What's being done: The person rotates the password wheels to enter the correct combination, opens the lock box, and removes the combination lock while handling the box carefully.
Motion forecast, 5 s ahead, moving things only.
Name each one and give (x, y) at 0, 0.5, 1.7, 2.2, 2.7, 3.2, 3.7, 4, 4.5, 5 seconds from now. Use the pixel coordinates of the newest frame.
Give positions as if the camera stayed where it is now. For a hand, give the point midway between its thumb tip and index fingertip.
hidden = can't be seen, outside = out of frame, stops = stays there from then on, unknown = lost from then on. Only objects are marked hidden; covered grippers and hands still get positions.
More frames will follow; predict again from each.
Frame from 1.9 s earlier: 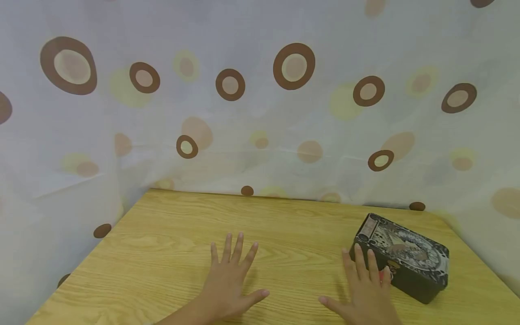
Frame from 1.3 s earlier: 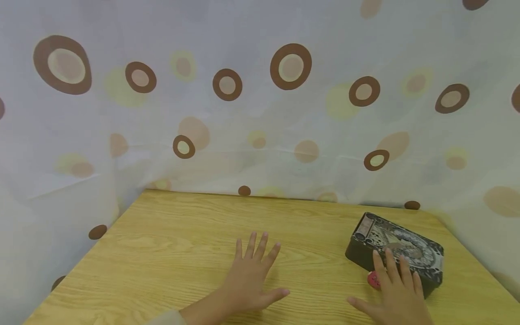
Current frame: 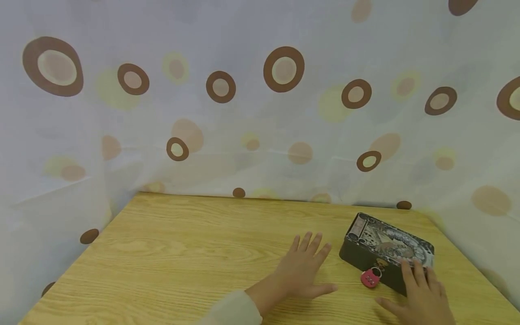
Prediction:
black illustrated tin box: (388, 250) (388, 250) (391, 249) (387, 248) (381, 247) (370, 245) (359, 242) (353, 241) (342, 239) (330, 237)
pink combination padlock: (371, 278) (371, 278) (373, 277) (372, 277) (370, 279) (364, 279) (358, 277) (353, 276) (345, 274) (334, 272)
left hand: (337, 259) (355, 257) (370, 259) (367, 260) (362, 258) unknown
right hand: (391, 272) (392, 271) (393, 273) (391, 272) (387, 271) (379, 269) (370, 266) unknown

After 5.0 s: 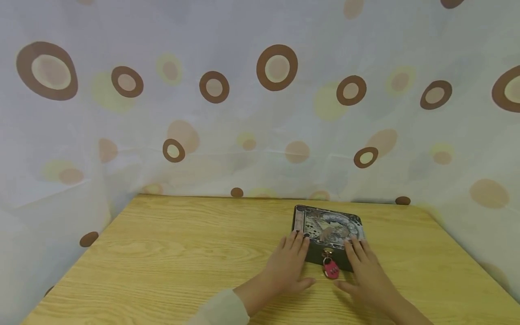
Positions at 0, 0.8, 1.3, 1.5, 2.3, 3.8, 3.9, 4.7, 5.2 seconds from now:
black illustrated tin box: (328, 235) (315, 235) (306, 238) (303, 239) (293, 241) (282, 242) stops
pink combination padlock: (331, 269) (319, 270) (312, 273) (309, 274) (299, 277) (289, 279) stops
left hand: (316, 255) (305, 257) (296, 261) (293, 263) (283, 267) (273, 269) (273, 269) (277, 271) (282, 278)
right hand: (343, 258) (332, 258) (324, 261) (321, 262) (310, 263) (301, 266) (300, 265) (305, 260) (303, 274)

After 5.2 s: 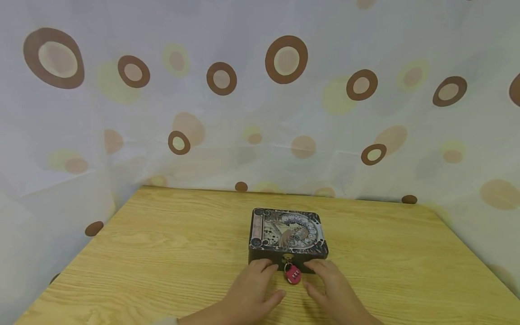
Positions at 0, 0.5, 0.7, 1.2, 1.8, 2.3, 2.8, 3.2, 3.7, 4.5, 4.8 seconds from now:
right hand: (307, 270) (305, 272) (305, 271) (303, 272) (300, 273) (298, 273) (292, 275) stops

